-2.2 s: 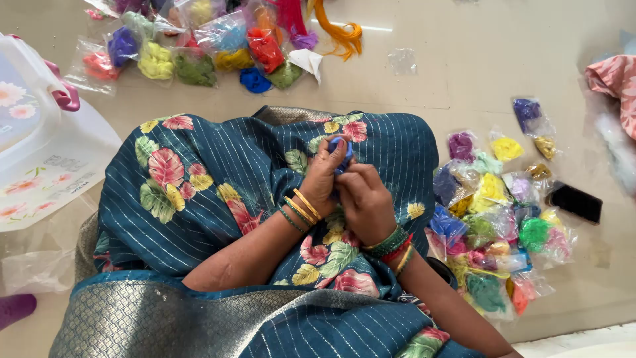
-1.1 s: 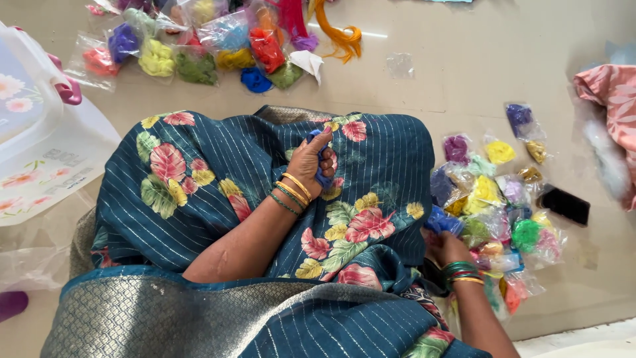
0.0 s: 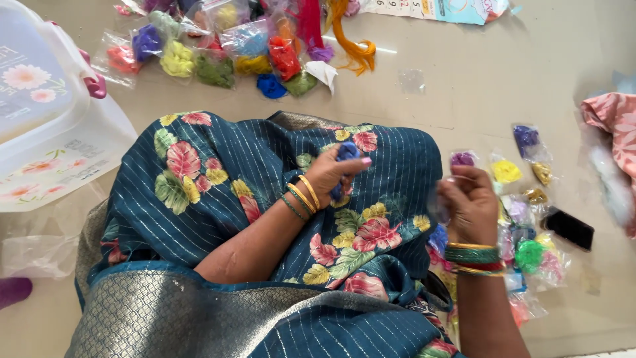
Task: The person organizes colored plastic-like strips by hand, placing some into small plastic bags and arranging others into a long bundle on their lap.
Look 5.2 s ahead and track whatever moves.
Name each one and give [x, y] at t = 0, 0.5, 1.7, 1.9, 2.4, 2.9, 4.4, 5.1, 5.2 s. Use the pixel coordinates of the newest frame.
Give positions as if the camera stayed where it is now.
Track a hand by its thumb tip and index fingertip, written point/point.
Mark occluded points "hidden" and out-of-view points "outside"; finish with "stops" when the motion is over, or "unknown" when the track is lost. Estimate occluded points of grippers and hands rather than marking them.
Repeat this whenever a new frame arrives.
blue thread bundle: [345, 161] [349, 168] [401, 192] [399, 189] [401, 184] [399, 186] [370, 202] stops
small clear plastic bag: [438, 204] [355, 182] stops
small clear plastic bag: hidden hidden hidden hidden hidden [108, 188] [352, 179] [355, 195] [356, 194]
left hand: [367, 161]/[356, 156] [340, 134]/[355, 140] [343, 186]/[342, 163] [196, 156]/[185, 144] [80, 228]/[74, 225] [105, 181]/[95, 187] [338, 175]/[330, 176] [358, 219]/[339, 205] [358, 217]/[341, 205]
right hand: [447, 182]/[458, 170] [407, 164]/[412, 139] [396, 205]/[388, 200] [394, 204]/[387, 197] [397, 196]/[390, 191] [397, 199]/[387, 195] [354, 195]/[359, 187] [355, 201]/[353, 198] [357, 199]/[355, 197]

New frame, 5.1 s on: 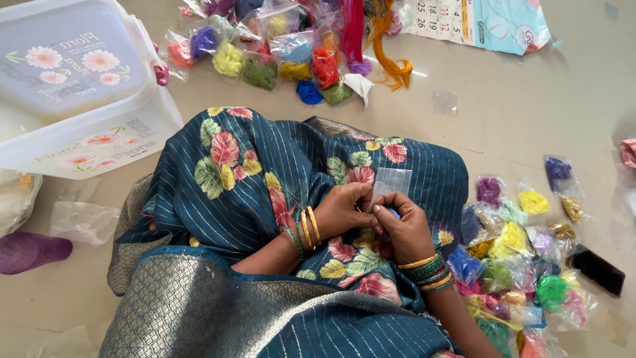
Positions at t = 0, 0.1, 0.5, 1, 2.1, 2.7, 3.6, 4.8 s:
blue thread bundle: [393, 214] [394, 214] [396, 215] [399, 217] hidden hidden [369, 201] [378, 204]
small clear plastic bag: [378, 202] [378, 202] [382, 195] [382, 192] [391, 195] [373, 197] [366, 193] [373, 198]
left hand: [378, 226]/[361, 210] [378, 224]/[363, 211] [376, 203]/[379, 205] [372, 200]/[375, 206] [382, 223]/[383, 199] [362, 197]/[358, 188] [360, 191]/[357, 185] [364, 197]/[365, 193]
right hand: [378, 208]/[376, 205] [379, 207]/[377, 204] [384, 205]/[382, 202] [384, 208]/[381, 204] [386, 207]/[381, 205] [385, 207]/[386, 211] [375, 210]/[369, 192] [370, 211]/[384, 188]

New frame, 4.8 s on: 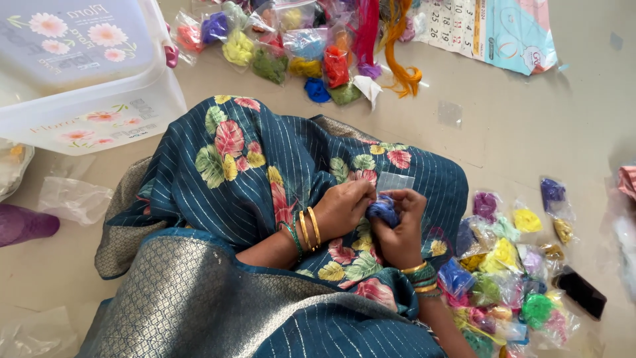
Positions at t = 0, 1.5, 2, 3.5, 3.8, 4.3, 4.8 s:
blue thread bundle: [384, 209] [385, 199] hidden [376, 203] [375, 201] stops
left hand: [370, 200]/[371, 197] [373, 202]/[374, 202] [369, 201]/[370, 204] [379, 231]/[388, 196] [379, 222]/[383, 201] [381, 220]/[382, 187] [378, 218]/[381, 188]
right hand: [375, 214]/[391, 193] [388, 208]/[394, 202] [363, 223]/[364, 206] [396, 225]/[390, 216] [403, 220]/[400, 216] [394, 215]/[397, 206] [388, 219]/[393, 209]

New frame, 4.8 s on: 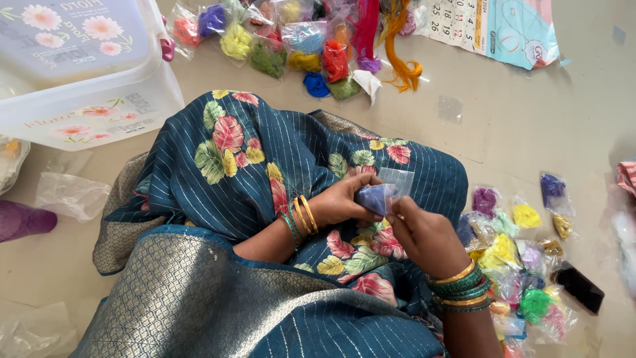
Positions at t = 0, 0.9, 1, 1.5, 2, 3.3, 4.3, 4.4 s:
blue thread bundle: [374, 198] [393, 199] [394, 202] [378, 219] [378, 217] [336, 135] [294, 91] [295, 91]
small clear plastic bag: [379, 198] [397, 198] [397, 202] [381, 215] [379, 213] [338, 132] [295, 87] [296, 88]
left hand: [380, 217]/[383, 187] [373, 186]/[369, 188] [378, 187]/[377, 184] [381, 207]/[384, 196] [384, 206]/[383, 202] [327, 123]/[329, 125] [294, 69]/[275, 48] [291, 70]/[271, 45]
right hand: [390, 219]/[396, 209] [423, 216]/[420, 212] [416, 220]/[412, 215] [399, 219]/[401, 214] [395, 215]/[399, 210] [415, 209]/[442, 179] [408, 131]/[416, 122] [396, 113]/[412, 97]

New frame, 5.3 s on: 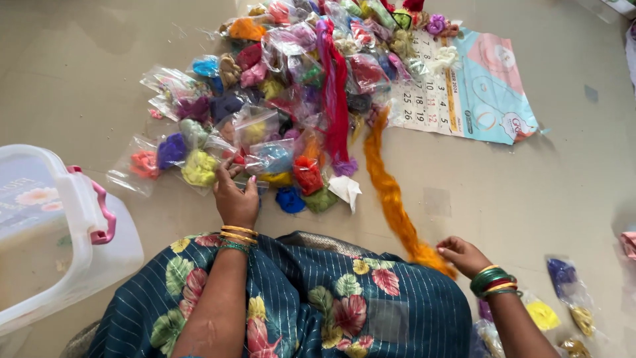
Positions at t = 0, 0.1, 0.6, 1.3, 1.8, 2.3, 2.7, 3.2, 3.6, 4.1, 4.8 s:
orange thread skein: [391, 199] [391, 204] [394, 200] [485, 248] [433, 304] [447, 289] [427, 302] [402, 276] [407, 302] [367, 286] [370, 296]
left hand: [254, 179]/[232, 159] [254, 178]/[232, 158] [254, 180]/[234, 160] [320, 197]/[313, 173] [445, 333]/[450, 305] [336, 279]/[344, 269] [352, 292]/[356, 283] [348, 282]/[348, 267] [347, 282]/[357, 267] [357, 299]/[357, 284] [358, 308]/[361, 287]
right hand: [439, 248]/[436, 249] [448, 250]/[448, 238] [379, 154]/[381, 148] [521, 262]/[549, 239] [464, 328]/[468, 310] [566, 335]/[561, 317] [380, 317]/[385, 267] [464, 309]/[455, 303] [478, 335]/[471, 307] [381, 307]/[369, 296] [376, 315]/[381, 306]

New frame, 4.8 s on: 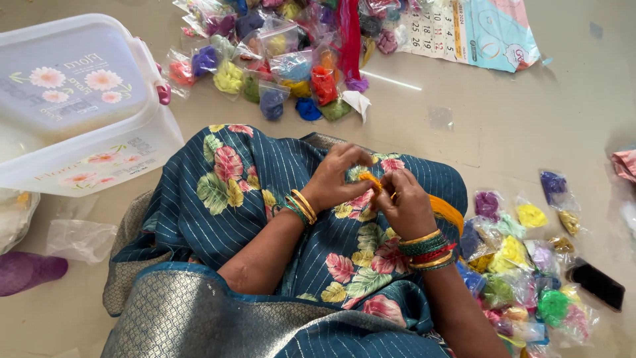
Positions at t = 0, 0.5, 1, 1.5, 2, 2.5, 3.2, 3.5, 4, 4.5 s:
orange thread skein: [376, 185] [378, 191] [381, 195] [378, 193] [380, 186] [378, 188] [389, 184] [382, 187] [392, 175] [380, 184]
left hand: [367, 181]/[369, 157] [369, 185]/[373, 177] [368, 181]/[374, 177] [369, 176]/[371, 174] [369, 174]/[373, 171] [362, 164]/[367, 161] [357, 178]/[358, 152] [342, 149]/[338, 132] [340, 154]/[343, 146] [394, 197]/[411, 221]
right hand: [381, 190]/[385, 183] [384, 188]/[385, 181] [391, 185]/[389, 180] [386, 195]/[383, 179] [388, 186]/[386, 183] [399, 181]/[391, 176] [435, 194]/[428, 203] [416, 209]/[411, 216] [452, 202]/[444, 212] [420, 201]/[408, 200]

